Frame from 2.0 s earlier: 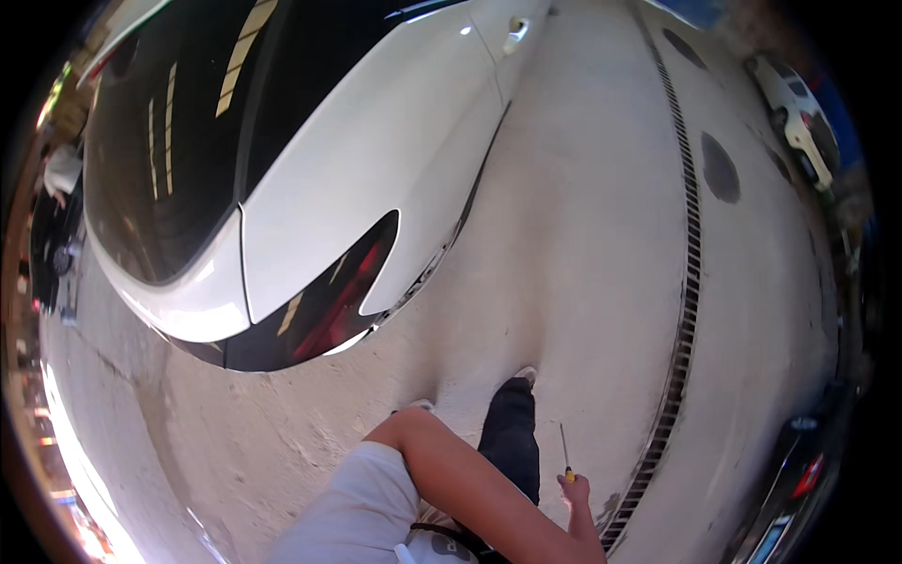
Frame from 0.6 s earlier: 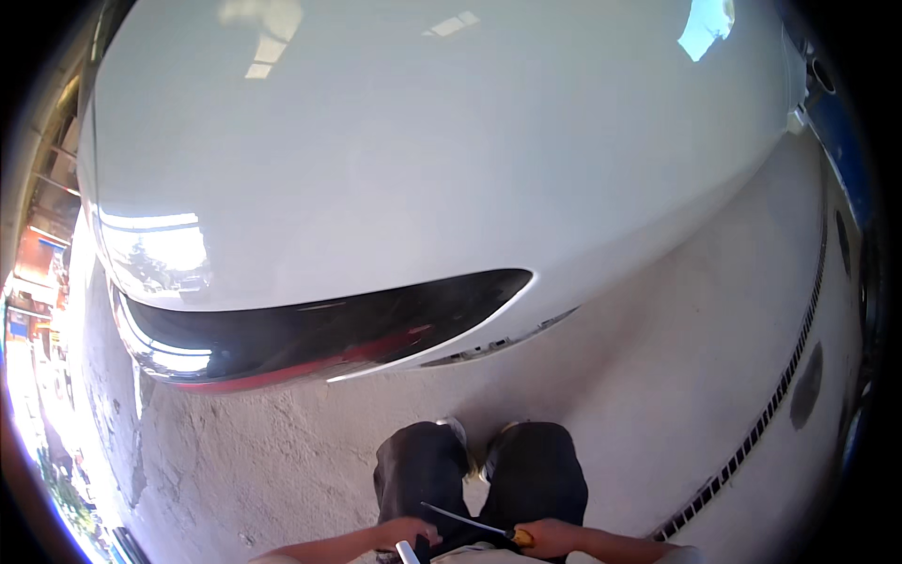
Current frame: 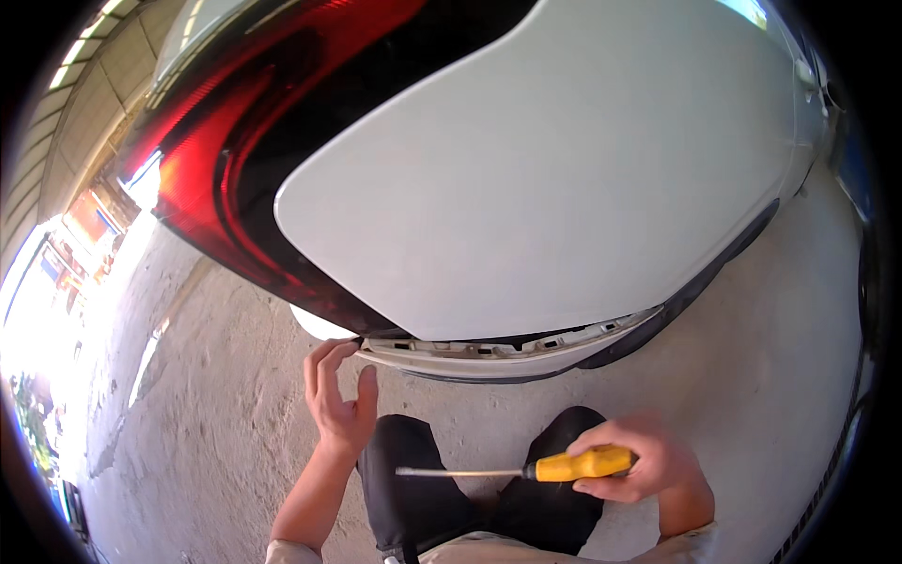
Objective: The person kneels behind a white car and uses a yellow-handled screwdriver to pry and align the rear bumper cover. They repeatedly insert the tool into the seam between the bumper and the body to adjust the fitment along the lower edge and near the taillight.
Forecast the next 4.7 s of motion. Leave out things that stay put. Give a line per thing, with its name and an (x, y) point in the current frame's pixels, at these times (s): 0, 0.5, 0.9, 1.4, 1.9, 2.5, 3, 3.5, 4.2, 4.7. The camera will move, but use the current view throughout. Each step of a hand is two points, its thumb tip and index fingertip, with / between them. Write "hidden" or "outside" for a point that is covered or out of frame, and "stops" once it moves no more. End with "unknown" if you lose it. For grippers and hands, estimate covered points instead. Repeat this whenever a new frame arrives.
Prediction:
yellow-handled screwdriver: (528, 471) (623, 398) (552, 367) (440, 422) (442, 474) (737, 367) (733, 343) (742, 300) (746, 341) (731, 342)
white rear bumper cover: (486, 368) (470, 400) (449, 398) (441, 394) (455, 396) (509, 392) (543, 381) (553, 381) (548, 383) (543, 385)
left hand: (365, 368)/(353, 347) (393, 377)/(370, 353) (389, 388)/(373, 359) (399, 386)/(375, 360) (395, 378)/(365, 362) (374, 368)/(362, 365) (354, 368)/(350, 366) (348, 365)/(345, 362) (354, 367)/(350, 367) (356, 367)/(349, 365)
right hand: (575, 491)/(576, 450) (799, 440)/(742, 365) (789, 311)/(728, 323) (630, 512)/(580, 477) outside (850, 361)/(820, 382) (828, 298)/(804, 326) (800, 194)/(783, 229) (836, 289)/(805, 322) (808, 287)/(793, 312)

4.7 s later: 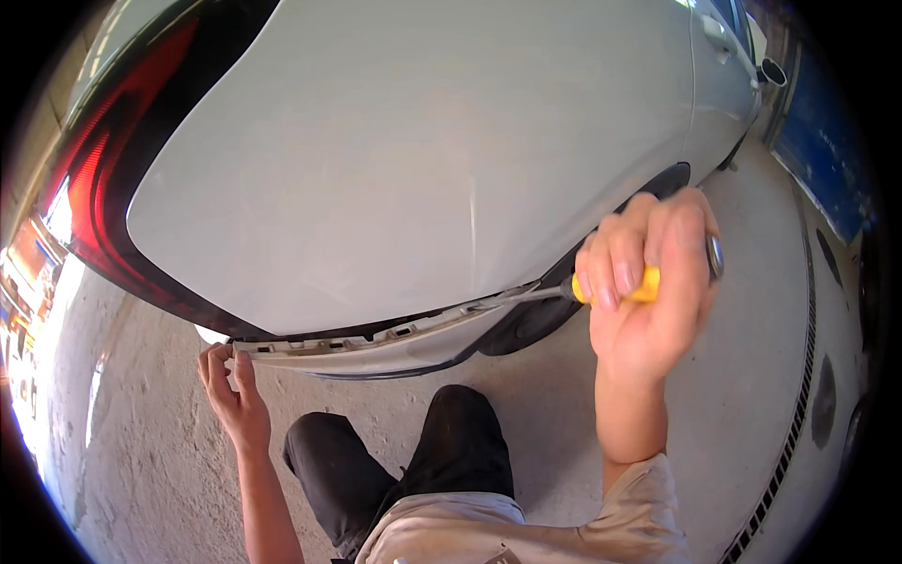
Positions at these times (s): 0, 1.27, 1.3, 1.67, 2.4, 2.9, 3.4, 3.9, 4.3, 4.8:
yellow-handled screwdriver: (564, 289) (568, 355) (569, 357) (562, 390) (589, 399) (487, 372) (563, 359) (470, 378) (487, 427) (493, 452)
right hand: (671, 211)/(658, 247) (661, 441)/(651, 423) (657, 451)/(648, 431) (624, 520)/(612, 485) (693, 535)/(663, 496) (458, 366)/(469, 371) (775, 383)/(713, 397) (647, 468)/(596, 426) outside/(556, 529) outside/(535, 556)

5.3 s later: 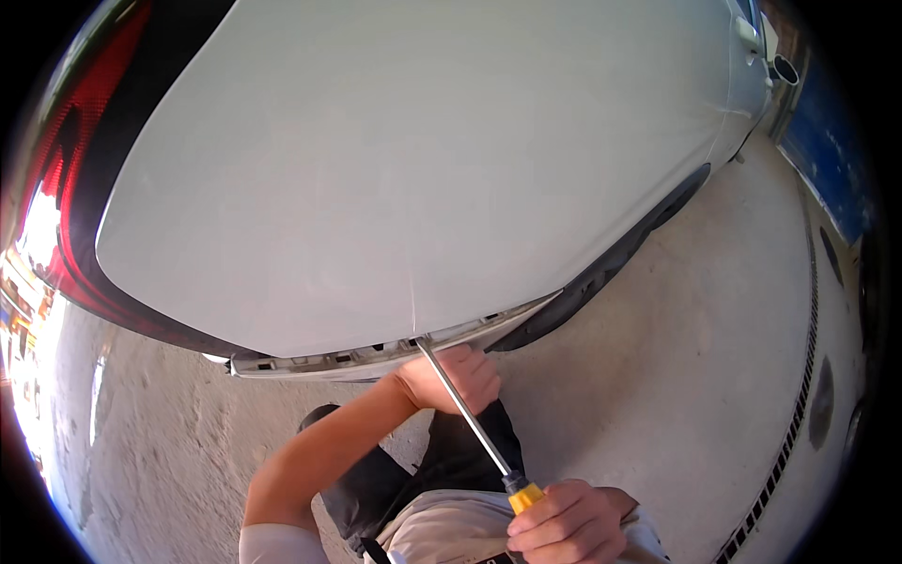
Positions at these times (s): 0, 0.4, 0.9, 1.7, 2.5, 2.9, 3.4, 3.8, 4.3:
yellow-handled screwdriver: (505, 468) (528, 427) (558, 428) (444, 375) (487, 475) (489, 475) (634, 448) (507, 365) (519, 346)
white rear bumper cover: (388, 368) (378, 372) (370, 366) (382, 370) (372, 373) (371, 367) (358, 363) (386, 359) (377, 361)
left hand: (493, 386)/(475, 391) (482, 380)/(466, 385) (455, 386)/(436, 397) (338, 386)/(290, 377) (464, 380)/(446, 392) (452, 370)/(426, 391) (449, 368)/(422, 391) (457, 384)/(427, 402) (470, 387)/(451, 390)
right hand: outside (663, 553)/(637, 540) (521, 404)/(532, 407) (721, 286)/(654, 345) outside outside outside (491, 327)/(497, 337) (490, 331)/(498, 343)

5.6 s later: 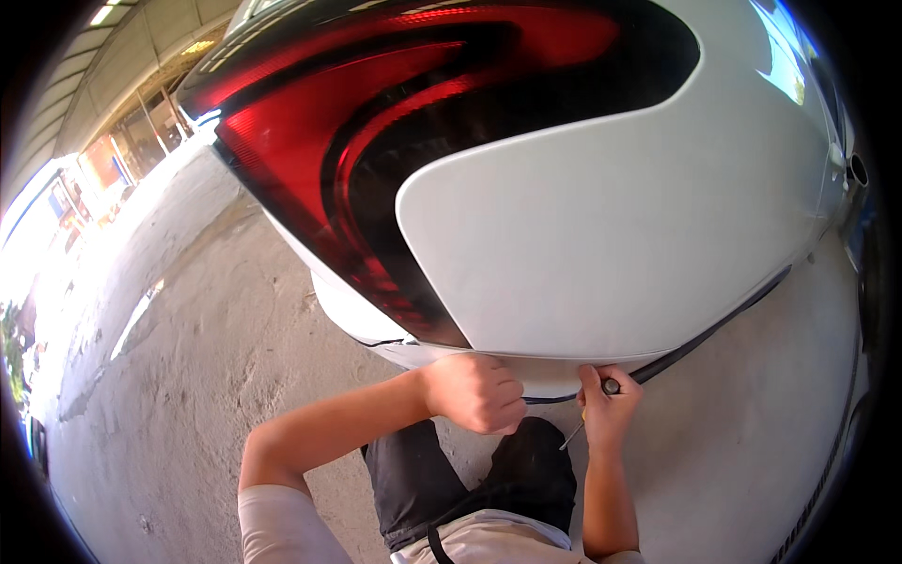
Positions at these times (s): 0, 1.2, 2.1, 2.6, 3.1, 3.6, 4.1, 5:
yellow-handled screwdriver: (599, 398) (631, 435) (565, 541) stops
white rear bumper cover: (528, 375) (502, 377) (491, 365) (512, 379) (494, 372) (474, 372) (489, 379) (522, 372)
left hand: (516, 404)/(489, 403) (619, 412)/(610, 408) (548, 403)/(548, 400) (443, 360)/(384, 319) (424, 364)/(386, 329) (417, 361)/(380, 324) (414, 359)/(367, 323) (442, 361)/(347, 310)
right hand: (584, 366)/(583, 380) (630, 397)/(625, 412) (574, 454)/(582, 461) (444, 493)/(490, 482) (440, 425)/(469, 417) (426, 481)/(451, 475) (432, 485)/(459, 474) (478, 464)/(503, 447)

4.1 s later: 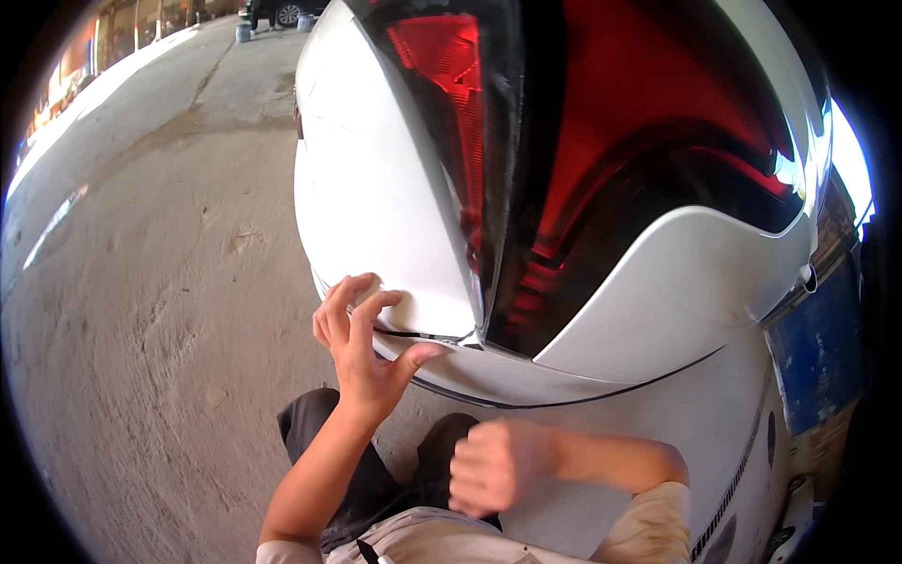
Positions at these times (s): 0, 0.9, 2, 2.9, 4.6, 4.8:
white rear bumper cover: (543, 385) (628, 376) (613, 384) (698, 408) (514, 347) (476, 334)
left hand: (447, 351)/(392, 297) (481, 359)/(388, 279) (437, 343)/(353, 272) (484, 347)/(415, 271) (377, 274)/(333, 216) (349, 270)/(291, 216)
right hand: (452, 493)/(490, 480) (489, 468)/(513, 450) (549, 434)/(568, 423) (668, 404)/(712, 380) (457, 508)/(468, 499) (437, 509)/(443, 502)

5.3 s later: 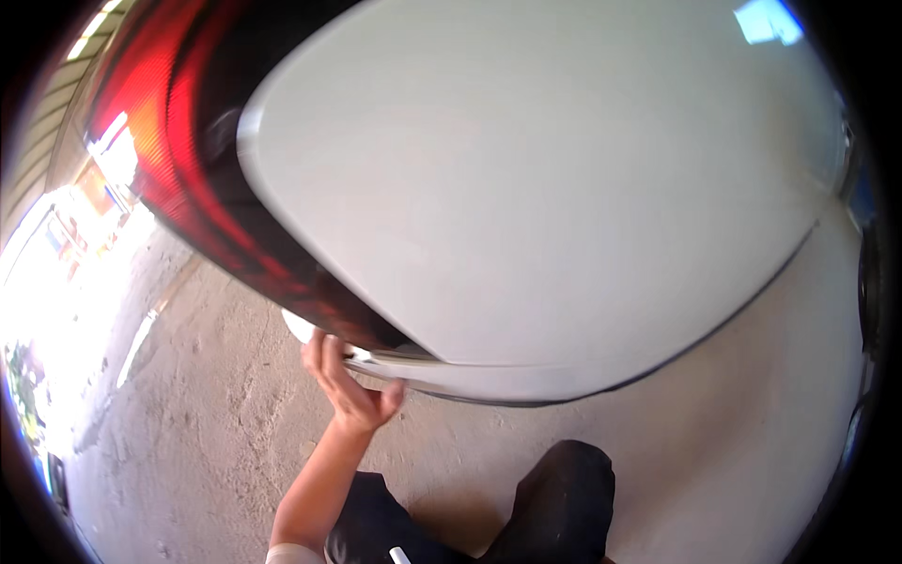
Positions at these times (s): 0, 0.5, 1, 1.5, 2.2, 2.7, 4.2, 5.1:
yellow-handled screwdriver: (604, 559) (662, 546) outside (345, 495) outside outside (504, 520) outside
white rear bumper cover: (486, 382) (346, 411) (346, 411) (347, 436) (282, 395) (344, 405) (447, 423) (316, 430)
left hand: (409, 384)/(340, 336) (400, 422)/(375, 372) (398, 415)/(386, 383) (403, 416)/(394, 400) (409, 414)/(396, 405) (408, 411)/(386, 400) (410, 401)/(386, 390) (411, 398)/(388, 387)
right hand: (585, 512)/(588, 512) (710, 531)/(716, 522) unknown

